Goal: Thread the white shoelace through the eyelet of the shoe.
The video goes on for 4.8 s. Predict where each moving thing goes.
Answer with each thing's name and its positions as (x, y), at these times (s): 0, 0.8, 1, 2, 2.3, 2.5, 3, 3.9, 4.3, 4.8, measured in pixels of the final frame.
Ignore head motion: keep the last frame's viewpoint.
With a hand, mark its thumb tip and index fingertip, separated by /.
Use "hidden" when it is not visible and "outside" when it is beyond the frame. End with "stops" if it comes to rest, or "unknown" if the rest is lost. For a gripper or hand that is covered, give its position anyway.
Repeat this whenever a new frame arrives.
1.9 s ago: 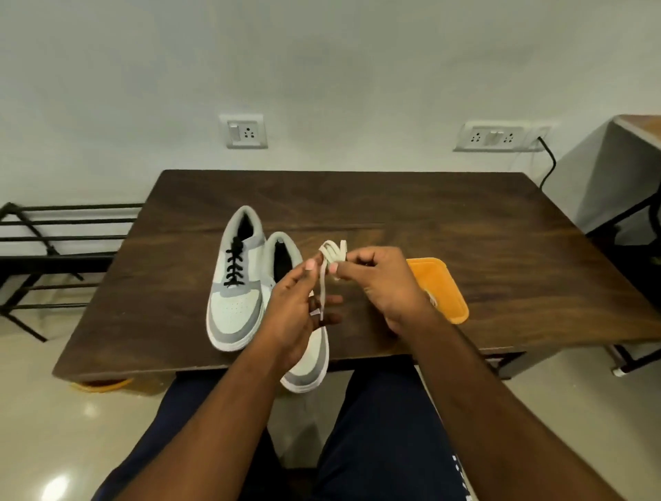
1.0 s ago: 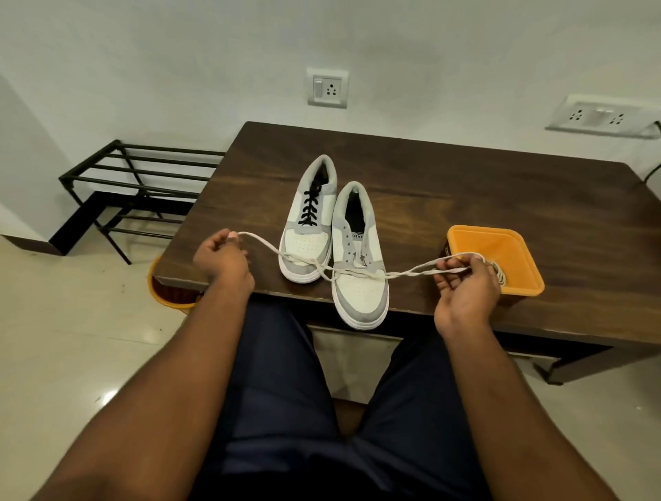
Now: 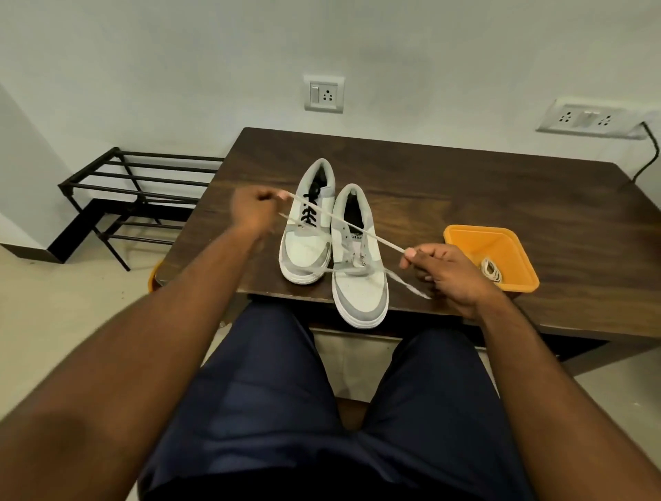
white shoelace: (349, 227) (354, 279) (367, 289) (307, 274) (307, 274) (306, 273) (306, 273) (375, 246) (372, 253) (375, 253)
white and grey sneaker without black lace: (357, 258) (357, 258) (359, 257) (370, 270) (369, 269) (368, 269) (368, 269) (367, 275) stops
left hand: (281, 198)/(286, 198) (347, 277)/(346, 278) (356, 264)/(353, 264) (371, 277)/(373, 274) (371, 280)/(355, 254) (370, 279)/(359, 255) (373, 277)/(370, 273) (341, 100)/(356, 97) (369, 223)/(369, 230) (371, 193)/(374, 201)
right hand: (403, 249)/(399, 268) (393, 283)/(387, 286) (406, 252)/(402, 255) (392, 278)/(387, 276) (390, 278)/(385, 277) (386, 279)/(383, 276) (379, 285)/(384, 275) (375, 278)/(386, 283) (376, 278)/(386, 281) (375, 278)/(383, 278)

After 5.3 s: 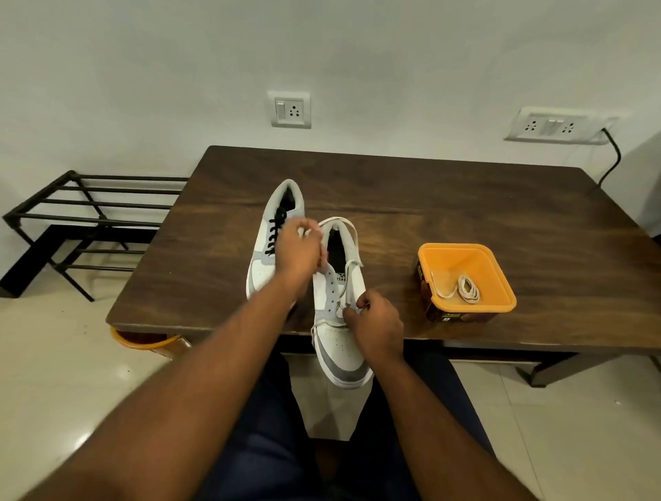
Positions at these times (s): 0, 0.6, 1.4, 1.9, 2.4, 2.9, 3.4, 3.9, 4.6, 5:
white shoelace: (346, 284) (342, 297) (328, 305) (337, 312) (338, 313) (331, 321) (342, 280) (317, 315) (322, 322) (322, 324)
left hand: (315, 235)/(319, 230) (316, 316)/(311, 308) (319, 308)/(312, 303) (305, 291)/(311, 288) (325, 319)/(328, 322) (311, 307)/(319, 313) (325, 318)/(329, 307) (311, 319)/(315, 311) (311, 317)/(316, 314) (314, 316)/(315, 317)
right hand: (347, 308)/(357, 307) (348, 307)/(355, 309) (321, 317)/(321, 295) (357, 293)/(351, 290) (347, 298)/(346, 290) (334, 310)/(336, 301) (326, 318)/(332, 311) (325, 314)/(326, 304) (330, 311)/(333, 294) (329, 312)/(332, 296)

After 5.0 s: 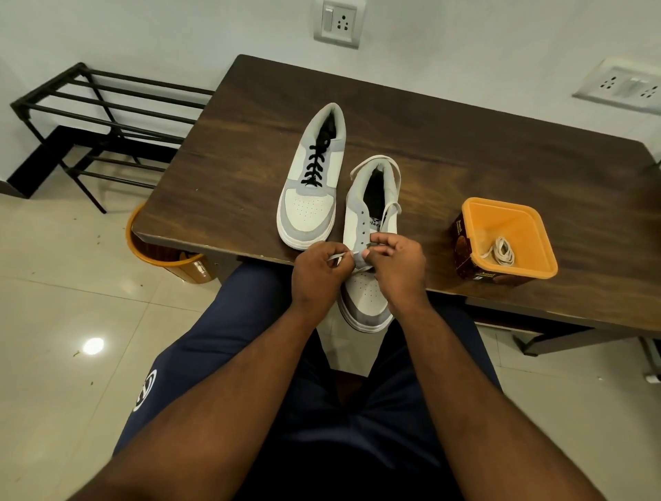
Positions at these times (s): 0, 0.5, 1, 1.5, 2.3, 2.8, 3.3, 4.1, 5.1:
white shoelace: (356, 263) (360, 261) (360, 259) (366, 240) (366, 252) (385, 189) (379, 222) (372, 229) (407, 161)
white and grey sneaker without black lace: (369, 244) (369, 244) (370, 246) (372, 248) (372, 246) (372, 246) (375, 245) (374, 246) (385, 244)
left hand: (350, 254)/(349, 255) (350, 253)/(348, 247) (361, 210)/(346, 203) (354, 215)/(351, 193) (353, 217)/(357, 194) (352, 216)/(351, 193) (401, 264)/(347, 209) (396, 263)/(348, 209) (408, 213)/(366, 170)
right hand: (366, 252)/(370, 237) (373, 249)/(367, 235) (374, 250)/(366, 237) (383, 196)/(374, 195) (367, 244)/(365, 232) (418, 115)/(413, 109) (403, 212)/(378, 202) (366, 208)/(369, 198) (442, 99)/(452, 59)

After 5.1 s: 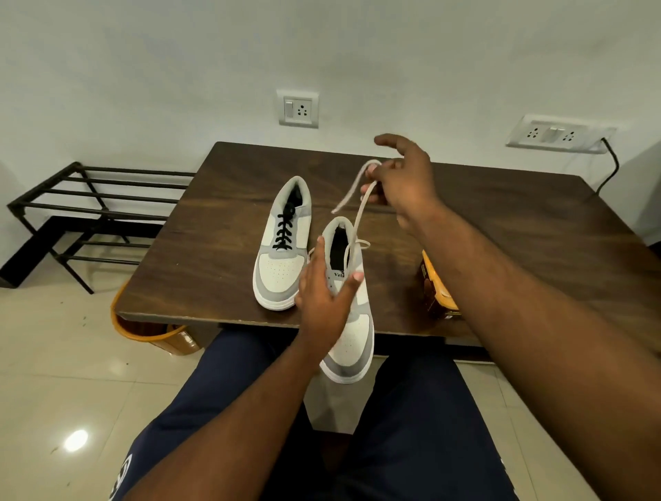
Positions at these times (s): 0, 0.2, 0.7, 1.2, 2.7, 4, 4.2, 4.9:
white shoelace: (357, 222) (373, 265) (372, 292) (340, 310) (347, 291) (358, 294) (365, 291) (352, 291)
left hand: (363, 267)/(323, 234) (369, 267)/(374, 263) (358, 309)/(361, 313) (314, 300)/(306, 275) (343, 294)/(349, 300) (358, 313)/(345, 291) stops
right hand: (376, 171)/(378, 141) (372, 214)/(375, 195) (404, 269)/(396, 248) (348, 311)/(349, 312) (358, 294)/(353, 300) (402, 270)/(395, 265) (423, 244)/(424, 237) (364, 280)/(362, 287)

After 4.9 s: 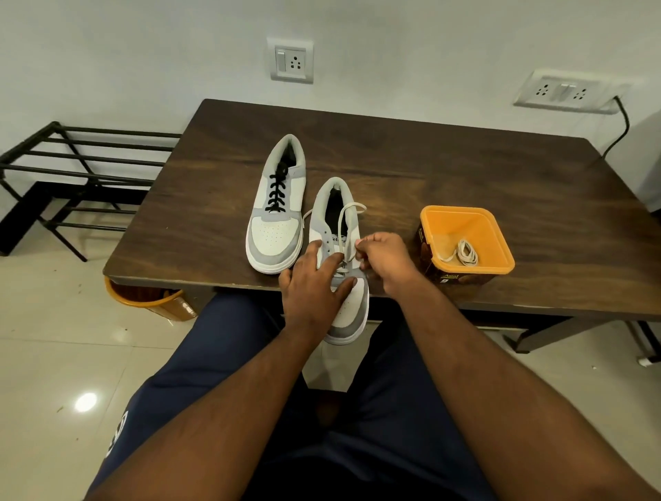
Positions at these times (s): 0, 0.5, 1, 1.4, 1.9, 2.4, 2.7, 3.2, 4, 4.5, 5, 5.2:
left hand: (350, 278)/(337, 254) (350, 279)/(337, 258) (349, 279)/(338, 255) (350, 277)/(338, 253) (343, 268)/(337, 263) (341, 265)/(335, 257) (315, 255)/(315, 260) (347, 293)/(340, 235) (347, 283)/(331, 236) (345, 282)/(331, 238) (346, 283)/(330, 237) (346, 282)/(334, 242)
right hand: (360, 243)/(357, 250) (403, 181)/(401, 180) (346, 255)/(347, 263) (375, 212)/(379, 210) (357, 266)/(356, 241) (350, 266)/(349, 252) (351, 264)/(347, 257) (387, 252)/(383, 250) (377, 208)/(391, 194) (346, 209)/(348, 207) (351, 210)/(355, 197) (350, 208)/(352, 192)

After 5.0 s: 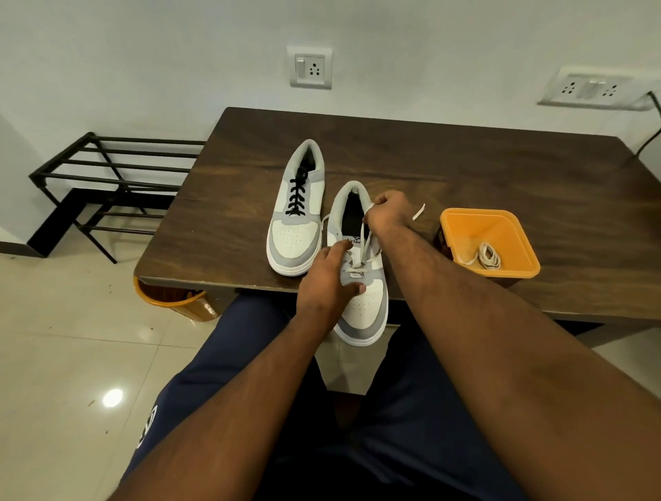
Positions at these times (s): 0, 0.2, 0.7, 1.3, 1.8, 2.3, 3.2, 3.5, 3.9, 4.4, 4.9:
white shoelace: (365, 248) (362, 249) (365, 235) (365, 268) (352, 270) (369, 274) (350, 267) (349, 268) (359, 279) (361, 276) (356, 267)
left hand: (365, 285)/(349, 240) (366, 284)/(353, 244) (356, 262)/(352, 246) (353, 277)/(356, 292) (351, 237)/(362, 277) (358, 265)/(370, 276) (336, 256)/(338, 269) (335, 258)/(342, 258) (340, 267)/(340, 256) (323, 254)/(326, 254) (308, 247)/(309, 225)
right hand: (370, 213)/(374, 200) (369, 210)/(371, 194) (366, 191)/(370, 171) (387, 280)/(377, 266) (353, 295)/(357, 287) (388, 255)/(379, 262) (361, 255)/(358, 255) (356, 255)/(353, 256) (352, 257)/(347, 263) (353, 259)/(346, 263) (366, 261)/(357, 255)

